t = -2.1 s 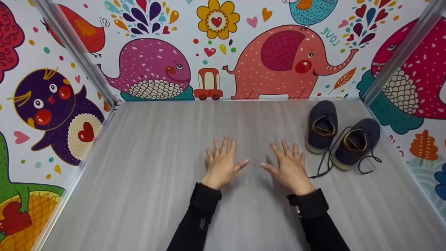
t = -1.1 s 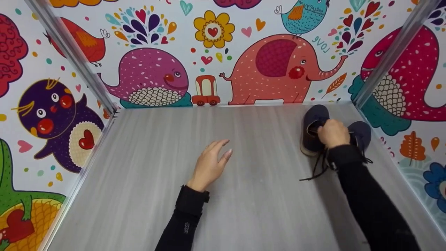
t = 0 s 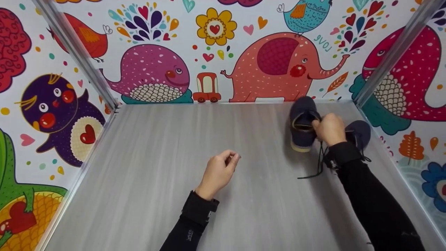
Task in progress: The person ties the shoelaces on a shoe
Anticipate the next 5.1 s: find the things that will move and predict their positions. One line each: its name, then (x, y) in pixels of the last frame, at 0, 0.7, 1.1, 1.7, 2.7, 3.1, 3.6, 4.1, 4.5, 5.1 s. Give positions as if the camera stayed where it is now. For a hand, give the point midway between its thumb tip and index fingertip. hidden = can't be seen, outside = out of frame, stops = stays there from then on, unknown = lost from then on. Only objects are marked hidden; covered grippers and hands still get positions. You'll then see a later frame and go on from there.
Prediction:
navy shoe with yellow lining: (303, 123) (258, 159) (250, 184) (250, 188) stops
dark shoelace: hidden (265, 155) (264, 175) (262, 177) (259, 179) stops
left hand: (240, 160) (249, 164) (240, 187) (246, 179) (239, 165) (233, 146) (227, 134) (230, 132) (257, 125) (265, 135)
right hand: (317, 129) (275, 172) (265, 195) (269, 202) (292, 194) (303, 195) (306, 194) stops

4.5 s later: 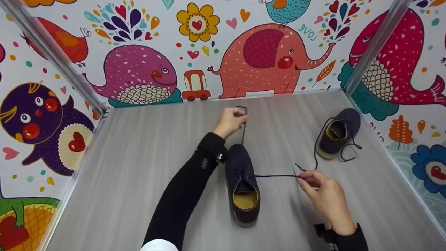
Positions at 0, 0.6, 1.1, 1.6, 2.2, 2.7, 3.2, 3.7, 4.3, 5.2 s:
left hand: (247, 121) (255, 130) (216, 141) (209, 148) (238, 169) (232, 170) (225, 176) (242, 176) stops
right hand: (298, 182) (300, 183) (281, 153) (225, 134) (256, 165) (274, 157) (304, 152) (275, 168) (245, 173) (247, 178)

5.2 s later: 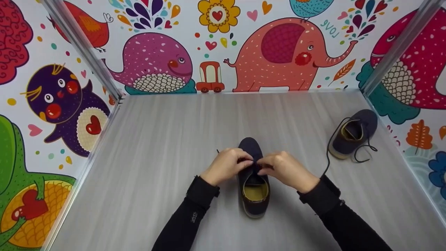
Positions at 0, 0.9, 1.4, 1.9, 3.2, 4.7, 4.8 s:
left hand: (253, 165) (250, 166) (248, 167) (241, 166) (238, 176) (248, 157) (250, 162)
right hand: (259, 171) (281, 173) (286, 172) (270, 171) (276, 177) (284, 164) (285, 162)

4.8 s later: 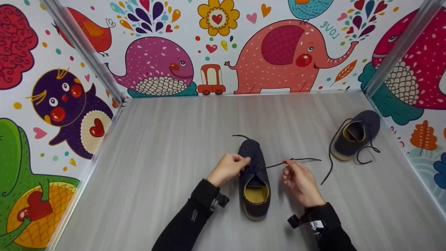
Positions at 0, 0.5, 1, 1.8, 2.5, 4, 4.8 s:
dark shoelace: (257, 169) (256, 168) (254, 167) (245, 161) (241, 159) (252, 167) (254, 167)
left hand: (250, 164) (240, 152) (239, 165) (240, 165) (235, 159) (243, 192) (247, 181)
right hand: (285, 164) (287, 163) (275, 141) (241, 160) (246, 172) (252, 160) (253, 161)

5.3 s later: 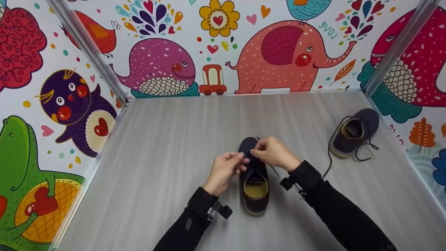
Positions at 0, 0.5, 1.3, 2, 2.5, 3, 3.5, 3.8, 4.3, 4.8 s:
left hand: (244, 160) (255, 181) (249, 166) (249, 170) (247, 169) (246, 169) (246, 169) (243, 169) (243, 171) (246, 176)
right hand: (253, 158) (253, 157) (251, 173) (272, 181) (272, 171) (256, 169) (255, 170) (258, 170) (261, 168) (260, 167)

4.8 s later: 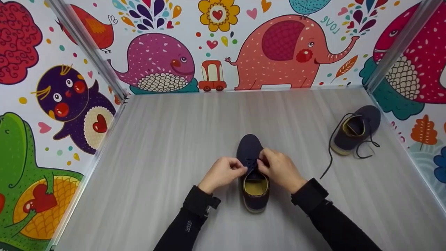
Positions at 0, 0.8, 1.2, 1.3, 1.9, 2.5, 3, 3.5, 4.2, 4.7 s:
left hand: (245, 174) (249, 171) (248, 171) (249, 171) (253, 162) (250, 161) (241, 164) (236, 170) (240, 160) (235, 163)
right hand: (260, 164) (261, 167) (262, 165) (262, 165) (258, 162) (253, 168) (265, 168) (277, 174) (267, 171) (276, 167)

